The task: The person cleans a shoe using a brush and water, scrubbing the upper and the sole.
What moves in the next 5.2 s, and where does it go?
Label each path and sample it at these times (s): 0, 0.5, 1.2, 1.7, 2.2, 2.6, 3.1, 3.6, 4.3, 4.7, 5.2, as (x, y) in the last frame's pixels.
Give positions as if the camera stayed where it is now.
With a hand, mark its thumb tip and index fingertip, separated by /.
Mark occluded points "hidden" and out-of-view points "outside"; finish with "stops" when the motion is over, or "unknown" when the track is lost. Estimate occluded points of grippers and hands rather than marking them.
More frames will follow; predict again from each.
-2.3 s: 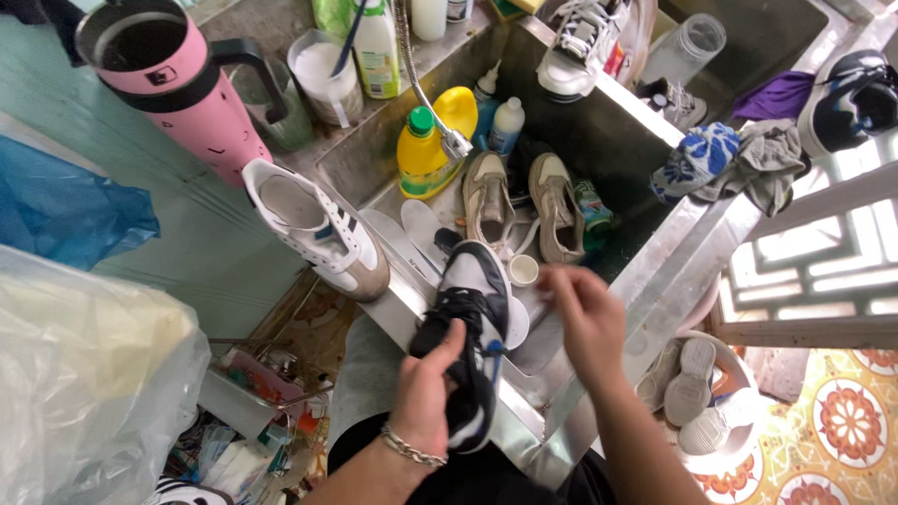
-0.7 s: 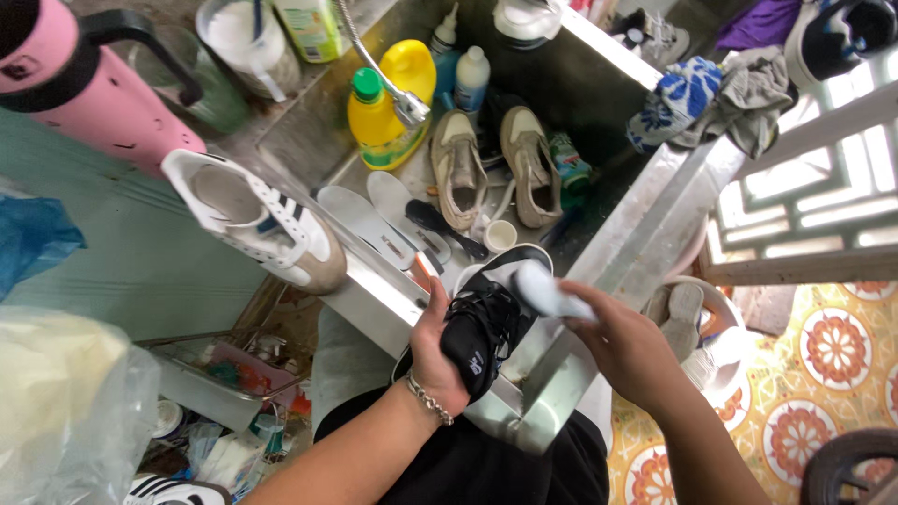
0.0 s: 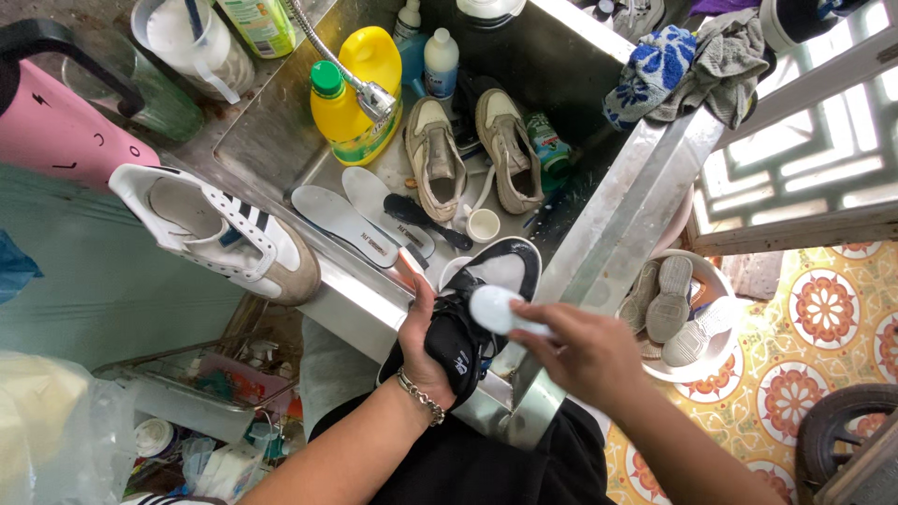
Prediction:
white scrub brush: (505, 313) (531, 271) (477, 298) (524, 249) (540, 271) (540, 281) (561, 279) (526, 323) (531, 283) (504, 311) (526, 300)
left hand: (413, 278)/(481, 289) (417, 268)/(476, 291) (414, 274)/(483, 286) (417, 265)/(488, 281) (418, 268)/(493, 287) (424, 263)/(493, 289) (423, 267)/(495, 281) (428, 263)/(500, 282) (431, 262)/(502, 282) (432, 267)/(510, 286) (520, 338)/(531, 335)
right hand: (523, 327)/(529, 296) (533, 303)/(538, 278) (502, 313)/(499, 288) (527, 280)/(521, 253) (542, 295)/(545, 267) (542, 315)/(550, 286) (547, 310)/(557, 283) (534, 342)/(541, 313) (535, 319)/(542, 287) (527, 324)/(530, 292) (544, 326)/(551, 295)

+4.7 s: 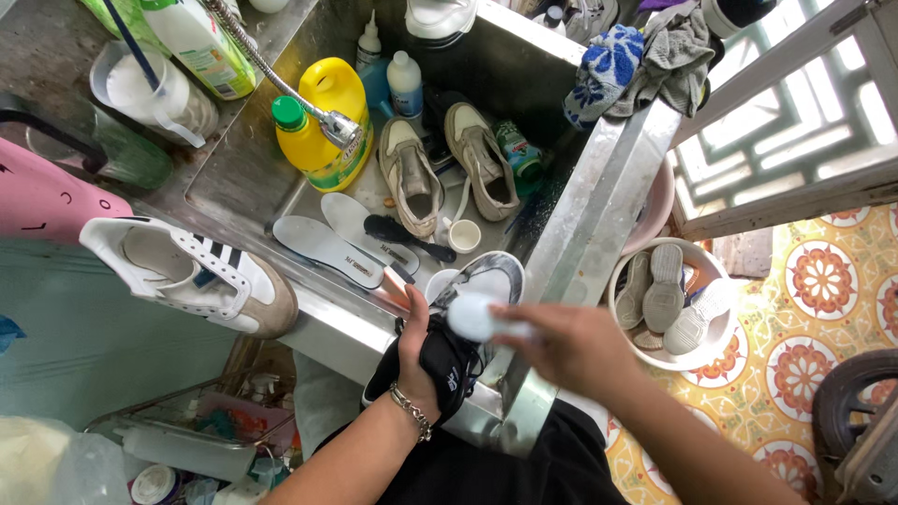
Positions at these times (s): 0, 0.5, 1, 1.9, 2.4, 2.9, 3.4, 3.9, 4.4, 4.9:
black, white and blue sneaker: (449, 337) (441, 332) (428, 333) (385, 291) (426, 296) (428, 307) (430, 305) (437, 311) stops
white scrub brush: (484, 320) (503, 307) (541, 276) hidden hidden (516, 276) (458, 318) (492, 285) (454, 348) (463, 323)
left hand: (408, 284)/(489, 294) (500, 346)/(514, 342) (517, 384)/(495, 337) (278, 289)/(373, 268) (336, 285)/(404, 268) (371, 285)/(411, 268) (399, 279)/(433, 272) (397, 267)/(437, 269) (382, 259)/(436, 261) (394, 248)/(452, 253)
right hand: (508, 330)/(509, 299) (523, 332)/(527, 301) (531, 311)/(537, 284) (438, 312)/(437, 307) (454, 288)/(451, 281) (523, 317)/(516, 262) (474, 344)/(475, 317) (485, 326)/(488, 301) (475, 363)/(476, 332) (487, 339)/(487, 310)

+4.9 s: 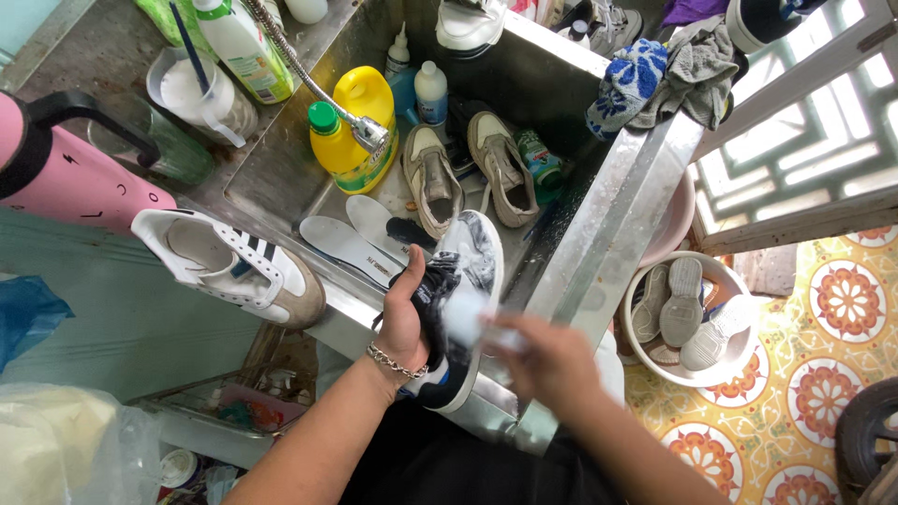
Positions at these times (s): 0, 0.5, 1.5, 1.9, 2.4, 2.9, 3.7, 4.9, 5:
white scrub brush: (477, 321) (526, 287) (459, 358) (492, 333) (463, 361) (473, 360) (500, 359) (488, 385) (498, 377)
left hand: (414, 247)/(468, 254) (426, 259)/(462, 260) (414, 245)/(463, 256) (418, 246)/(459, 255) (410, 242)/(456, 252) (442, 245)/(473, 249) (461, 394)/(462, 356) (487, 387)/(491, 361) (486, 388)/(489, 357)
right hand: (500, 338)/(500, 309) (517, 326)/(522, 301) (492, 365)/(488, 339) (497, 357)/(496, 332) (495, 366)/(488, 343) (503, 370)/(492, 353) (508, 378)/(506, 345) (515, 391)/(514, 360) (513, 398)/(509, 365)

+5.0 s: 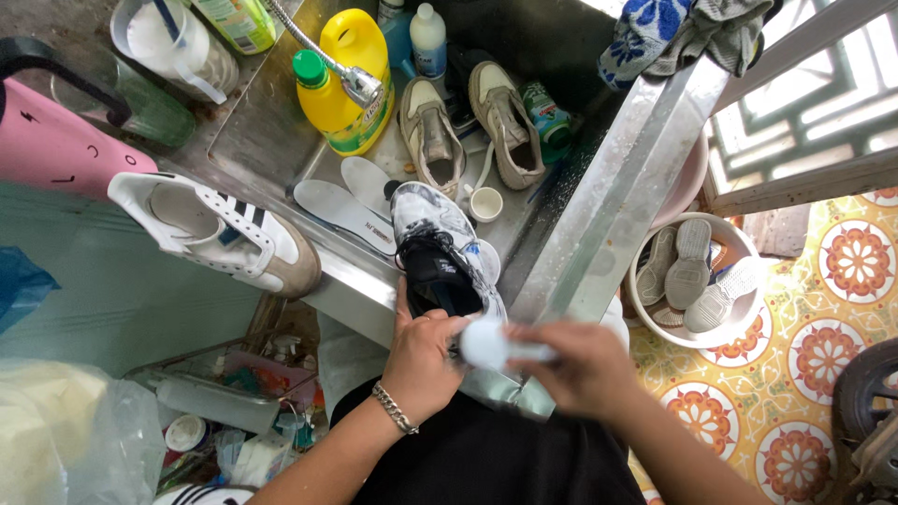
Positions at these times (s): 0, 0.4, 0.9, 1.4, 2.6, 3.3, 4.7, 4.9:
black, white and blue sneaker: (442, 267) (434, 263) (437, 267) (451, 300) (475, 302) (488, 353) (506, 337) (483, 314)
white scrub brush: (498, 346) (519, 311) (527, 312) (512, 227) (599, 233) (586, 277) (550, 277) (534, 288)
left hand: (486, 358)/(489, 326) (494, 357)/(487, 330) (494, 359)/(485, 325) (495, 404)/(469, 365) (527, 351)/(553, 320) (547, 344)/(541, 281) (522, 397)/(574, 360) (512, 390)/(548, 382)
right hand: (514, 368)/(511, 334) (523, 343)/(527, 311) (521, 348)/(523, 318) (543, 265)/(527, 224) (614, 289)/(606, 227) (592, 301)/(598, 270) (571, 295)/(557, 289) (521, 354)/(510, 305)

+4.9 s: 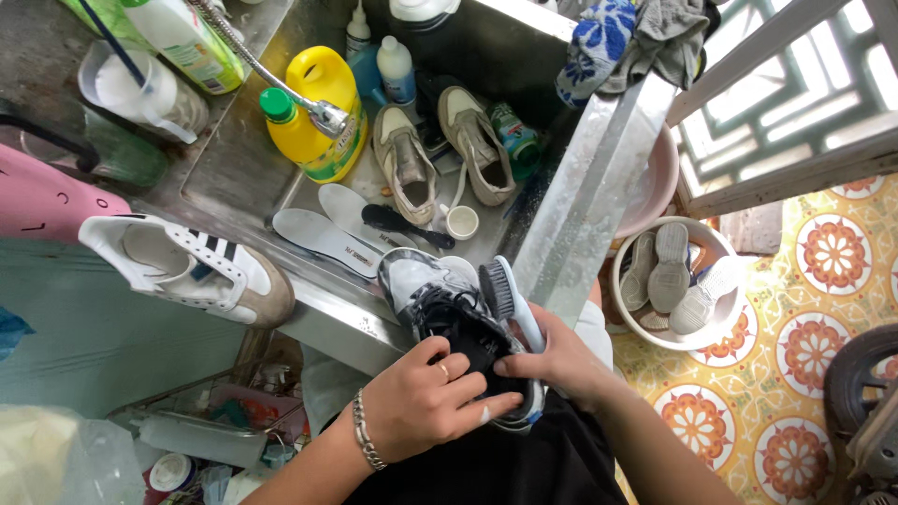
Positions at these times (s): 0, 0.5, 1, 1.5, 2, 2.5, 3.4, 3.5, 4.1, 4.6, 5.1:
black, white and blue sneaker: (460, 331) (447, 308) (411, 262) (372, 216) (362, 223) (448, 226) (432, 197) (447, 205) (442, 201) (476, 228) (446, 199)
white scrub brush: (511, 302) (506, 283) (479, 246) (482, 257) (485, 265) (476, 268) (458, 273) (459, 274) (470, 283) (466, 282) (462, 282)
left hand: (487, 405)/(521, 395) (402, 279)/(404, 264) (358, 260)/(424, 248) (327, 224)/(377, 206) (319, 224)/(371, 204) (405, 215)/(457, 217) (399, 193)/(454, 195) (408, 193)/(463, 201) (416, 194)/(466, 202) (437, 209)/(484, 219) (419, 193)/(466, 200)
right hand: (500, 368)/(489, 320) (497, 345)/(493, 297) (471, 308)/(472, 265) (452, 291)/(430, 287) (500, 289)/(499, 277) (473, 265)/(473, 249) (483, 302)/(475, 268) (488, 279)/(486, 263) (490, 305)/(486, 272) (496, 280)/(497, 264) (483, 307)/(480, 275)

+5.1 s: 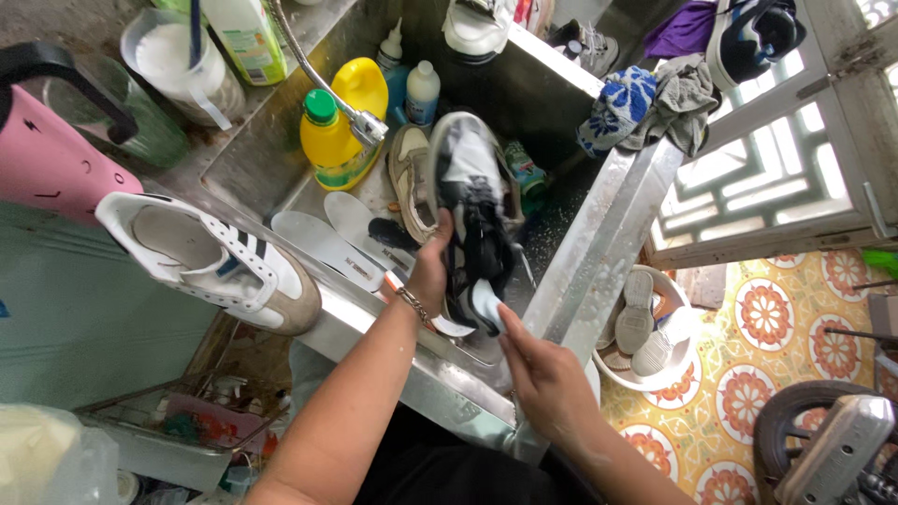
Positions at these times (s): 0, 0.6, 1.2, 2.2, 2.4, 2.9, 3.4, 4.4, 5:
black, white and blue sneaker: (473, 222) (494, 251) (496, 252) (463, 220) (446, 201) (444, 211) (443, 208) (442, 219) (433, 239)
white scrub brush: (487, 304) hidden hidden (480, 312) (512, 289) hidden hidden hidden hidden
left hand: (449, 213)/(489, 225) (467, 230)/(506, 250) (467, 230)/(512, 251) (434, 217)/(469, 222) (418, 208)/(452, 203) (400, 207)/(439, 199) (403, 200)/(440, 200) (329, 5)/outside (402, 184)/(409, 192)
right hand: (507, 332)/(505, 300) (516, 304)/(514, 284) (522, 319)/(524, 291) (508, 342)/(501, 303) (544, 332)/(530, 298) (483, 318)/(488, 313) (500, 200)/(482, 211) (445, 191)/(461, 187) (424, 205)/(430, 201)

